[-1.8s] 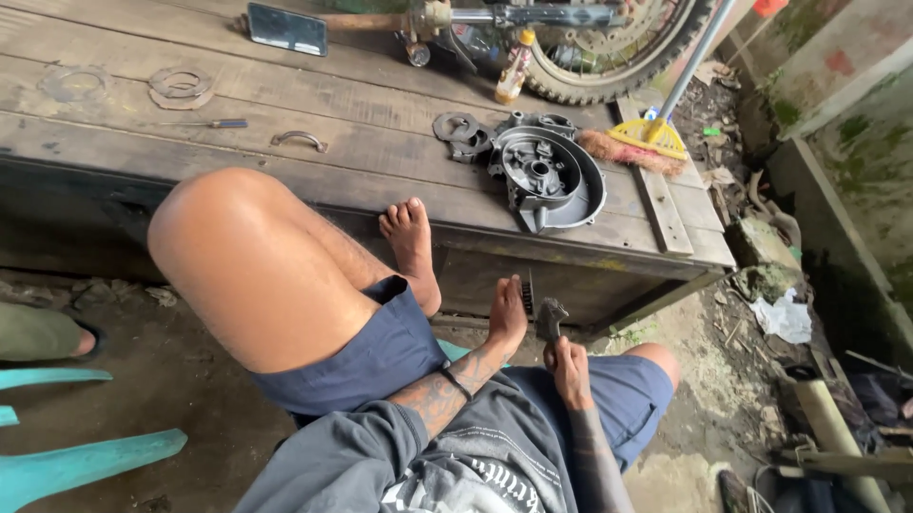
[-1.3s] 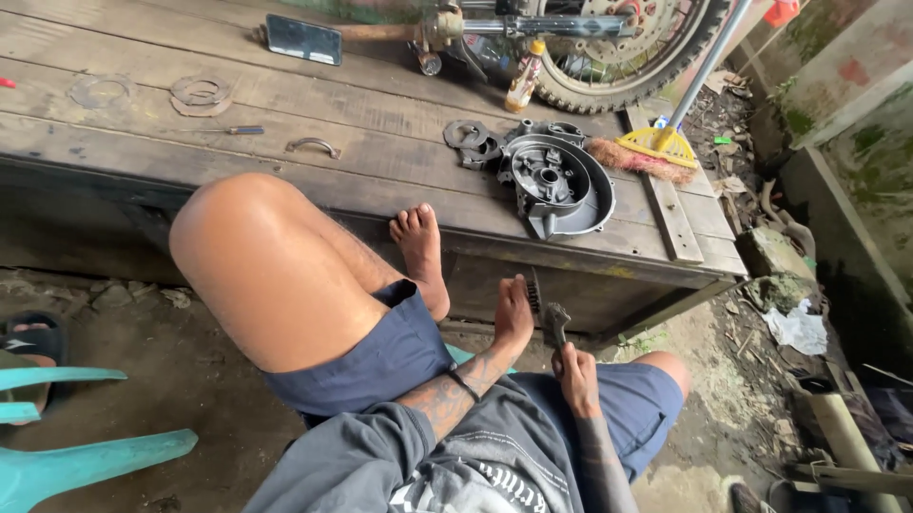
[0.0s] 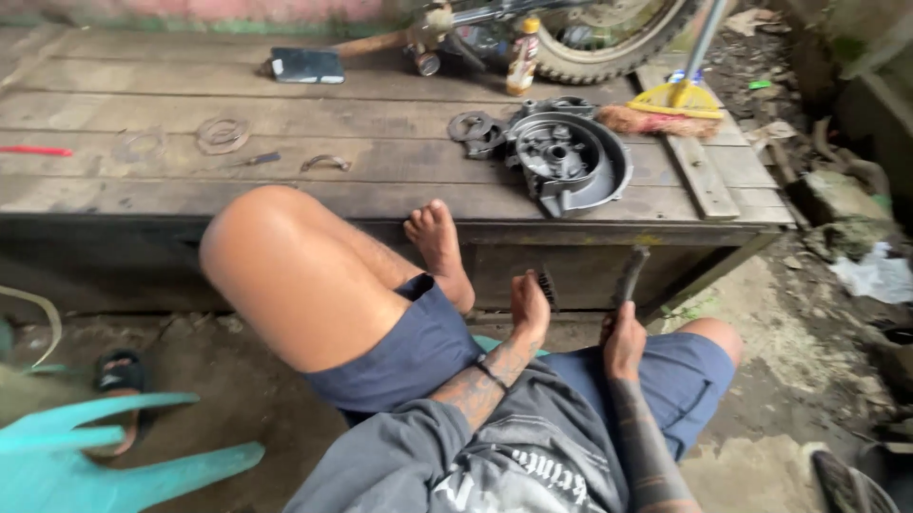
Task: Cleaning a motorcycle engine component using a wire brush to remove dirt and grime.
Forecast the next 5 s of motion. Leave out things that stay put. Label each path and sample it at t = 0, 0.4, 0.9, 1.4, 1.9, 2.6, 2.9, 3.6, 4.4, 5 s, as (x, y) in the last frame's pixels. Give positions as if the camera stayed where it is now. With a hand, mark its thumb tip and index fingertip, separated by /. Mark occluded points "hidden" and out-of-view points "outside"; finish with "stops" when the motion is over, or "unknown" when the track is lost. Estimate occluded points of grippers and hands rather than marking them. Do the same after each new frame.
dark-handled wire brush: (628, 282) (604, 284) (581, 286) (586, 312) (595, 299) (586, 315) stops
round metal gear: (545, 289) (526, 298) (537, 291) (567, 298) stops
left hand: (528, 278)/(531, 286) (511, 278)/(513, 283) (518, 274)/(521, 284) (558, 272)/(565, 279) (565, 277)/(568, 290) (562, 276)/(568, 289) (562, 275)/(566, 290) (560, 279)/(563, 295) stops
right hand: (629, 308)/(603, 334) (608, 308)/(593, 328) (591, 309)/(579, 330) (599, 317)/(589, 346) (605, 315)/(592, 346) (597, 323)/(585, 354) (598, 318)/(586, 355) stops

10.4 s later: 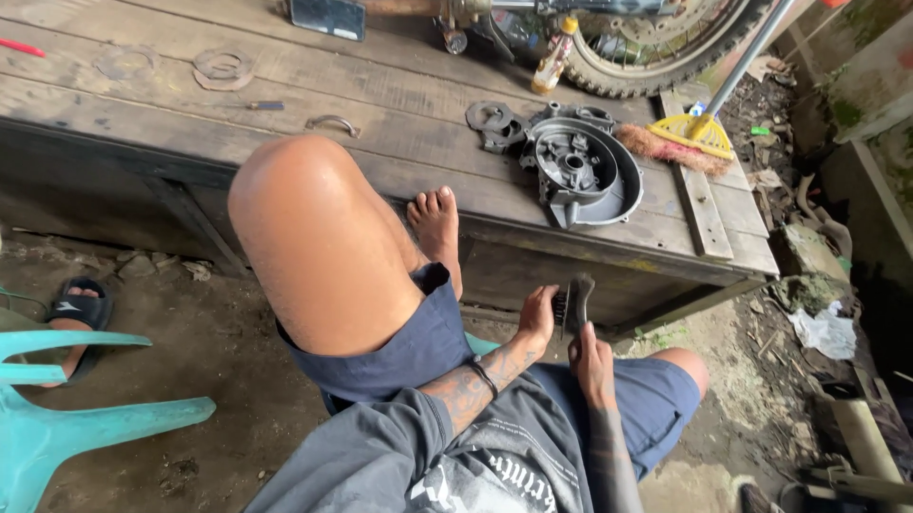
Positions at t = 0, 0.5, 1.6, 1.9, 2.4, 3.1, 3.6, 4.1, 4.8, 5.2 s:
dark-handled wire brush: (578, 308) (579, 328) (585, 309) (587, 309) (582, 313) (581, 306) (577, 315) (580, 313) (575, 320) (581, 312)

